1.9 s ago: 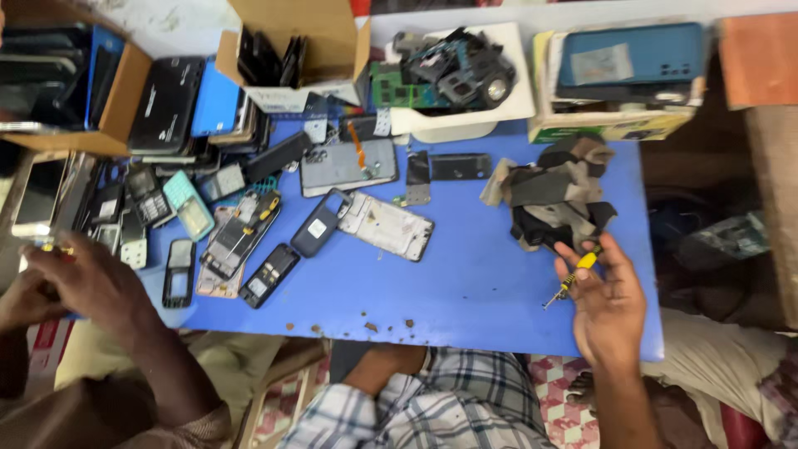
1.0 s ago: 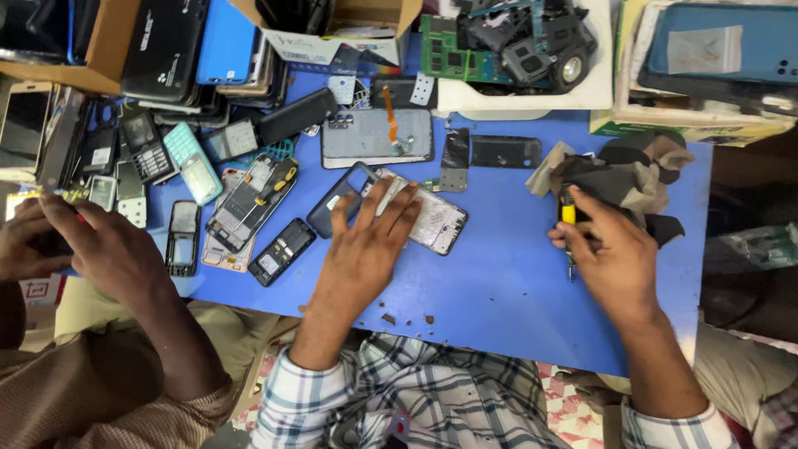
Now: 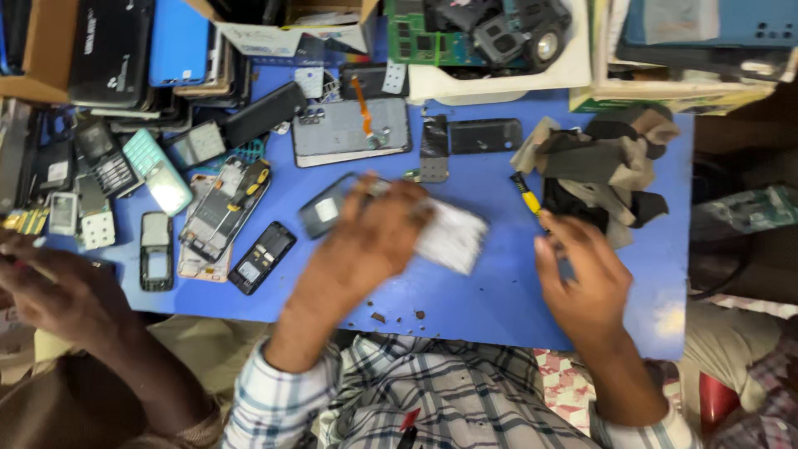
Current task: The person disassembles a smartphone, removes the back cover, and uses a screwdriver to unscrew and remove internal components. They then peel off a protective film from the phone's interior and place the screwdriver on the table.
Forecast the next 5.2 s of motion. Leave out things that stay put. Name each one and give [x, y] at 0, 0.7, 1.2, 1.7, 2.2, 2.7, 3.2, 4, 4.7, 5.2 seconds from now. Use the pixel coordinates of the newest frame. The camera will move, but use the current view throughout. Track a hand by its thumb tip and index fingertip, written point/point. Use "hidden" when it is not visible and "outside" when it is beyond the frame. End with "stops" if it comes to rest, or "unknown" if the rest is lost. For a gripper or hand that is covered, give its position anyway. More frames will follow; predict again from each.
silver smartphone inner frame: [434, 228] [542, 229] [557, 235] [506, 248] [512, 239] [492, 237] [500, 227] [522, 223] [503, 216] [441, 230]
dark blue back cover with white sticker: [329, 206] [372, 207] [353, 193] [354, 201] stops
small strip of clear film: [393, 239] [393, 239] [393, 239] hidden hidden hidden hidden [393, 303] hidden hidden
left hand: [403, 244]/[428, 213] [371, 237]/[360, 193] [380, 235]/[361, 218] [396, 252]/[395, 250] [399, 252]/[400, 247] [409, 241]/[405, 242] [402, 244]/[405, 245] [385, 333]/[389, 306] [395, 322]/[394, 316] [453, 275]/[448, 270]
right hand: [539, 238]/[547, 212] [581, 264]/[590, 249] [595, 271]/[608, 266] [553, 282]/[559, 270] [562, 275]/[566, 262] [550, 276]/[555, 266] [557, 270]/[560, 259] [562, 263]/[573, 252] [550, 257]/[559, 248] [481, 275]/[485, 260]

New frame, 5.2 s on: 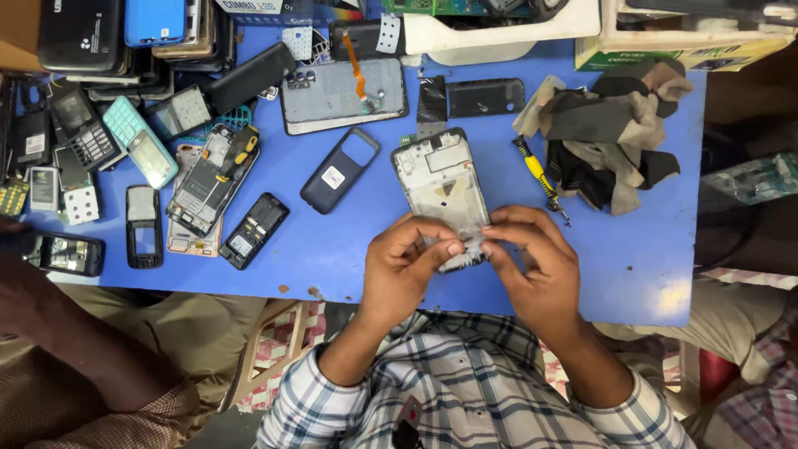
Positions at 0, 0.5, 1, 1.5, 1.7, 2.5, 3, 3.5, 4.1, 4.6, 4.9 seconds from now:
yellow and black precision screwdriver: [540, 176] [540, 176] [540, 176] [540, 176] [540, 176] [540, 176] [540, 176] [540, 176] [540, 176] [540, 176] [559, 189]
silver smartphone inner frame: [443, 200] [443, 212] [427, 213] [418, 228] [362, 237] [336, 246] [392, 230] [419, 223] stops
left hand: [457, 246]/[452, 242] [454, 245]/[454, 238] [438, 232]/[410, 176] [415, 246]/[396, 198] [362, 245]/[330, 204] [340, 244]/[321, 208] [381, 237]/[365, 205] [408, 222]/[407, 186] [416, 219]/[408, 185] [553, 214]/[564, 188] [565, 213]/[572, 192]
right hand: [487, 246]/[491, 230] [496, 241]/[501, 235] [566, 239]/[565, 233] [486, 343]/[485, 333] [478, 341]/[480, 334] [532, 328]/[529, 330] [628, 277]/[634, 274] [561, 264]/[563, 255] [523, 236]/[524, 219] [576, 251]/[604, 228] [574, 240]/[591, 235]

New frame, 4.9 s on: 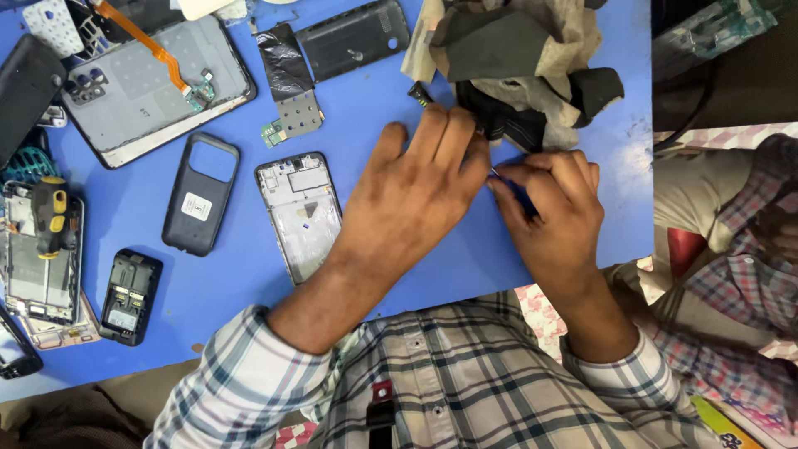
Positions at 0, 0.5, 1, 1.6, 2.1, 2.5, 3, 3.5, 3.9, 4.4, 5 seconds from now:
yellow and black precision screwdriver: [451, 128] [446, 156] [450, 187] [427, 165] [414, 175] [397, 163] stops
left hand: [460, 169]/[460, 141] [458, 164]/[448, 162] [429, 185]/[423, 188] [417, 173]/[405, 172] [405, 217]/[393, 202] [390, 288]/[386, 275] [401, 276]/[400, 267] [413, 277]/[413, 258] [464, 256]/[463, 240] [487, 236]/[479, 228] [477, 243]/[477, 228]
right hand: [489, 181]/[503, 173] [496, 177]/[506, 169] [499, 194]/[506, 187] [461, 244]/[441, 228] [475, 234]/[455, 224] [472, 242]/[451, 226] [517, 246]/[499, 230] [515, 242]/[496, 229] [526, 220]/[512, 216] [525, 221]/[539, 204] [522, 224]/[535, 208]

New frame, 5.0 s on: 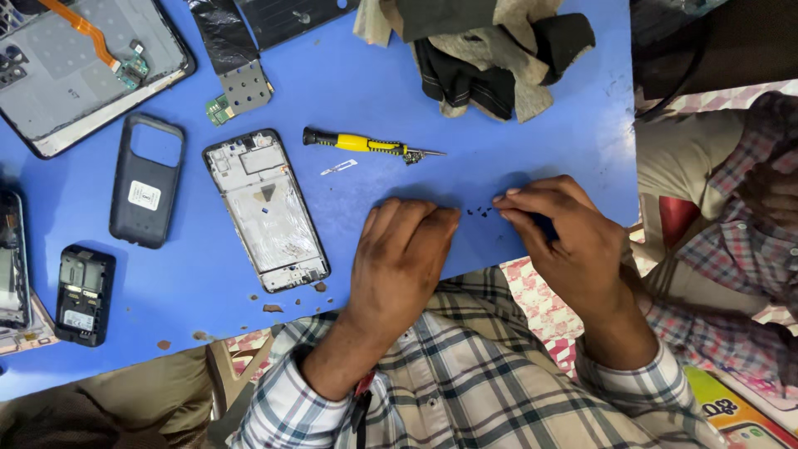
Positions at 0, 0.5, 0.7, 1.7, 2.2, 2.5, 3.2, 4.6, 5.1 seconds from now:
left hand: [455, 227]/[454, 212] [459, 242]/[466, 215] [459, 240]/[469, 212] [466, 244]/[474, 219] [467, 235]/[474, 213] [466, 236]/[472, 215] [467, 233]/[475, 206] [458, 230]/[461, 214] [465, 243]/[473, 215]
right hand: [502, 207]/[514, 189] [514, 210]/[494, 198] [524, 205]/[508, 193] [524, 211]/[508, 203] [522, 212]/[505, 203] [523, 213]/[504, 205] [527, 203]/[512, 195] [493, 214]/[489, 206] [524, 211]/[493, 184]

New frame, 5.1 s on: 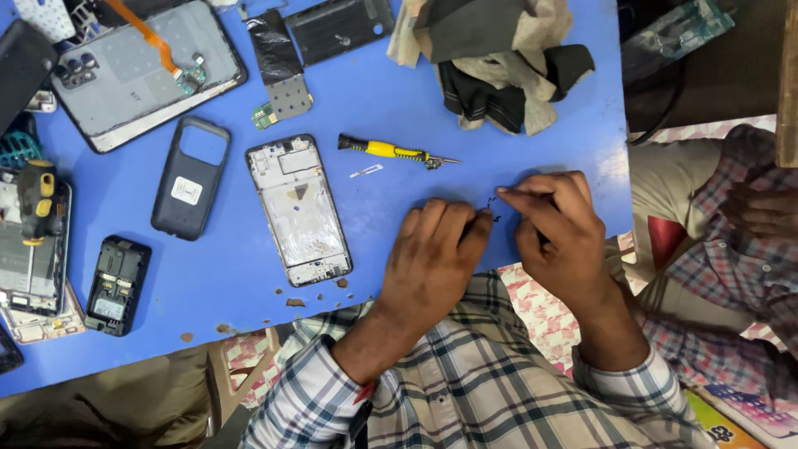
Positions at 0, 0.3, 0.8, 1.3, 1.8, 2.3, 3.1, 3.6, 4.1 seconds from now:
left hand: [477, 242]/[485, 215] [481, 237]/[489, 212] [478, 233]/[487, 210] [479, 230]/[489, 203] [465, 236]/[471, 213] [401, 271]/[396, 263] [310, 284]/[274, 261] [326, 293]/[298, 278] [313, 294]/[286, 280]
right hand: [530, 215]/[503, 188] [532, 212]/[501, 190] [538, 218]/[509, 191] [537, 214]/[508, 195] [510, 223]/[514, 208] [487, 232]/[490, 220] [490, 222]/[492, 209] [502, 203]/[505, 194] [512, 196]/[513, 184]

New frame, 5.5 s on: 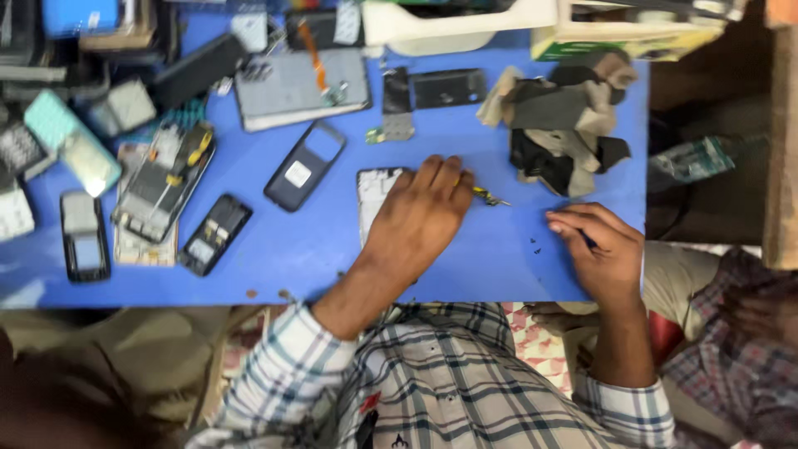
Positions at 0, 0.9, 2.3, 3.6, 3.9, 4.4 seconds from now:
yellow and black precision screwdriver: [471, 190] [438, 99] [453, 50] [457, 63] stops
left hand: [451, 206]/[463, 175] [392, 115]/[394, 106] [421, 69]/[424, 51] [463, 149]/[464, 129] [464, 201]/[453, 176] [412, 239]/[401, 217]
right hand: [557, 224]/[555, 213] [568, 220]/[567, 212] [570, 218]/[572, 211] [564, 250]/[565, 230] [552, 257]/[545, 239] [556, 260]/[548, 246]

